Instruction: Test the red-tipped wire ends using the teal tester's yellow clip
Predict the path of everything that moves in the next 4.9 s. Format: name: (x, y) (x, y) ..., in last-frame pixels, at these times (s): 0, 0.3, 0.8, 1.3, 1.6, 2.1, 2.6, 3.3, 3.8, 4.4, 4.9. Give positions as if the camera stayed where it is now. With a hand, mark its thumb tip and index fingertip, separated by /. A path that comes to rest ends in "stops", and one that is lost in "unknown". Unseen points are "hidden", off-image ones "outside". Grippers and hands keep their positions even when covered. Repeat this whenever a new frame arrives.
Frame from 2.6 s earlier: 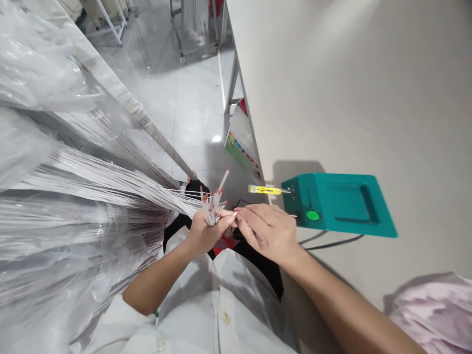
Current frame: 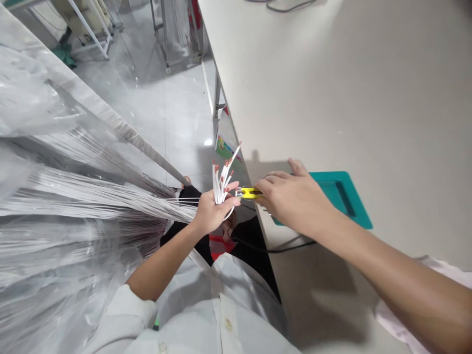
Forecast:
bundle of white red-tipped wires: (220, 191) (222, 192) (218, 193) (201, 200) (208, 211) (214, 208) (204, 211) (210, 212) (204, 206) (203, 215) (195, 215)
left hand: (239, 199)/(237, 185) (237, 200)/(238, 187) (233, 202)/(235, 196) (224, 210)/(223, 193) (230, 223)/(231, 204) (228, 217)/(228, 205) (227, 219)/(230, 217) (225, 224)/(222, 233) (221, 223)/(214, 232) (221, 225)/(223, 234) (220, 224)/(224, 232)
right hand: (262, 192)/(263, 195) (263, 192)/(263, 196) (252, 198)/(248, 178) (234, 215)/(228, 208) (228, 214)/(228, 219) (226, 219)/(219, 216) (229, 211)/(228, 217) (227, 222)/(226, 225) (228, 227)/(221, 226) (227, 223)/(223, 223) (221, 221)/(220, 224)

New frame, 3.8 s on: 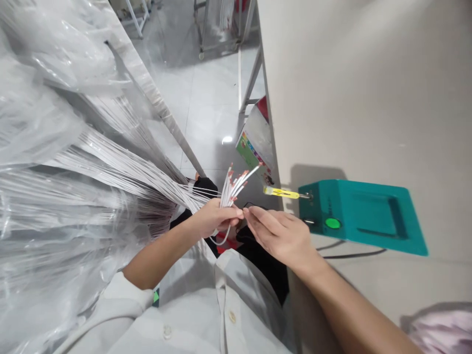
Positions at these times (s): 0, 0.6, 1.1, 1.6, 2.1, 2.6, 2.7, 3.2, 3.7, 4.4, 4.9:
bundle of white red-tipped wires: (229, 195) (228, 202) (222, 200) (225, 206) (235, 210) (230, 208) (232, 210) (225, 206) (234, 197) (246, 183) (243, 189)
yellow clip: (282, 193) (282, 193) (282, 193) (282, 193) (282, 193) (282, 193) (282, 193) (282, 193) (282, 193) (280, 190) (274, 184)
left hand: (248, 214)/(238, 221) (247, 215)/(247, 224) (248, 213)/(248, 223) (253, 213)/(250, 220) (248, 213)/(249, 218) (250, 211)/(249, 223) (251, 214)/(251, 222) (248, 209)/(247, 218) (252, 206)/(251, 198) (267, 192)/(264, 177) (263, 198)/(264, 200)
right hand: (251, 220)/(243, 218) (254, 215)/(249, 214) (251, 210)/(247, 214) (257, 210)/(250, 209) (260, 212)/(253, 208) (256, 212)/(248, 210) (260, 212)/(251, 213) (258, 211)/(250, 207) (273, 213)/(273, 209) (291, 193)/(298, 193) (272, 193)/(270, 194)

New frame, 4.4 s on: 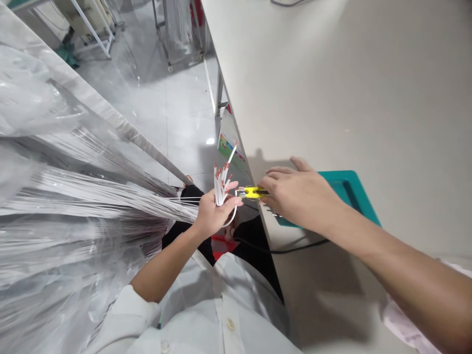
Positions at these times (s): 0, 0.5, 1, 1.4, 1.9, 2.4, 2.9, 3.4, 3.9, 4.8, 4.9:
bundle of white red-tipped wires: (221, 192) (216, 200) (205, 203) (208, 210) (207, 207) (216, 193) (225, 193) (228, 193) (225, 195) (210, 208) (212, 210)
yellow clip: (252, 193) (241, 191) (245, 195) (243, 194) (240, 193) (251, 192) (253, 192) (253, 192) stops
left hand: (240, 198)/(236, 183) (236, 205)/(237, 206) (228, 206)/(228, 208) (232, 215)/(229, 220) (231, 213)/(229, 217) (236, 199)/(234, 185) (242, 199)/(240, 185) (243, 201)/(241, 187) (240, 200)/(237, 187) (232, 215)/(230, 214) (231, 216)/(233, 216)
right hand: (262, 194)/(268, 194) (240, 201)/(240, 201) (244, 197)/(245, 198) (234, 208)/(232, 214) (238, 207)/(240, 213) (257, 195)/(263, 196) (262, 194)/(271, 204) (265, 193)/(274, 203) (256, 198)/(256, 185) (241, 216)/(234, 209) (245, 217)/(234, 213)

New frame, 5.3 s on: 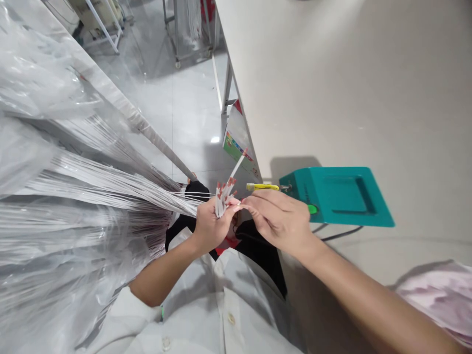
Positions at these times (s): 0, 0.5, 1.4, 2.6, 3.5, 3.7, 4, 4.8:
bundle of white red-tipped wires: (221, 205) (223, 205) (229, 188) (216, 189) (216, 197) (230, 201) (209, 194) (221, 203)
left hand: (237, 205)/(238, 206) (237, 206)/(236, 206) (246, 192)/(244, 180) (238, 192)/(233, 179) (234, 203)/(233, 191) (241, 211)/(243, 202) (231, 197)/(235, 195) (234, 206)/(236, 208)
right hand: (251, 205)/(243, 206) (243, 203)/(243, 202) (274, 185)/(269, 190) (261, 194)/(258, 180) (237, 206)/(230, 202) (236, 203)/(235, 207) (241, 200)/(242, 204) (238, 202)/(239, 203)

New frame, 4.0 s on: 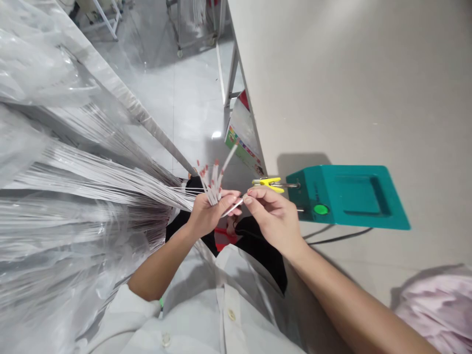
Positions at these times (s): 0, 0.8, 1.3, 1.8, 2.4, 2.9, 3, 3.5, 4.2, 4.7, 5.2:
bundle of white red-tipped wires: (212, 191) (225, 200) (224, 204) (204, 193) (216, 203) (222, 213) (224, 214) (220, 210) (208, 202) (209, 200) (220, 206)
left hand: (236, 195)/(240, 193) (238, 204)/(240, 206) (237, 215)/(232, 226) (229, 201)/(229, 207) (236, 210)/(239, 217) (233, 211)/(236, 221) (233, 214)/(236, 219) (228, 208)/(234, 210) (232, 205)/(236, 210) (234, 200)/(236, 201) (236, 206)/(239, 203)
right hand: (246, 198)/(247, 202) (243, 200)/(244, 201) (246, 213)/(240, 217) (249, 211)/(236, 213) (245, 205)/(241, 196) (242, 209)/(236, 209) (243, 212)/(236, 209) (255, 204)/(244, 198) (237, 202)/(234, 201) (248, 203)/(239, 196) (248, 205)/(245, 206)

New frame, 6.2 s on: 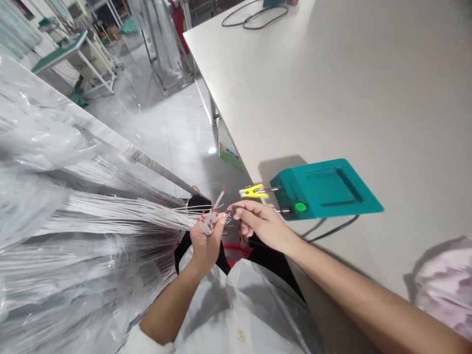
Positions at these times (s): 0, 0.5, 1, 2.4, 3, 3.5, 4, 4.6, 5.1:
bundle of white red-tipped wires: (209, 222) (215, 205) (218, 195) (210, 204) (196, 204) (219, 210) (216, 214) (208, 211) (213, 214)
left hand: (223, 219)/(227, 217) (232, 211)/(231, 202) (240, 200)/(235, 187) (236, 212)/(234, 196) (220, 207)/(218, 196) (231, 220)/(237, 219) (234, 225)/(232, 233) (220, 205)/(229, 208) (226, 223)/(222, 237)
right hand: (233, 212)/(229, 212) (256, 201)/(250, 190) (264, 192)/(265, 193) (233, 210)/(226, 212) (231, 206)/(228, 199) (223, 215)/(222, 215) (218, 217)/(222, 221) (228, 205)/(227, 213) (232, 219)/(230, 229)

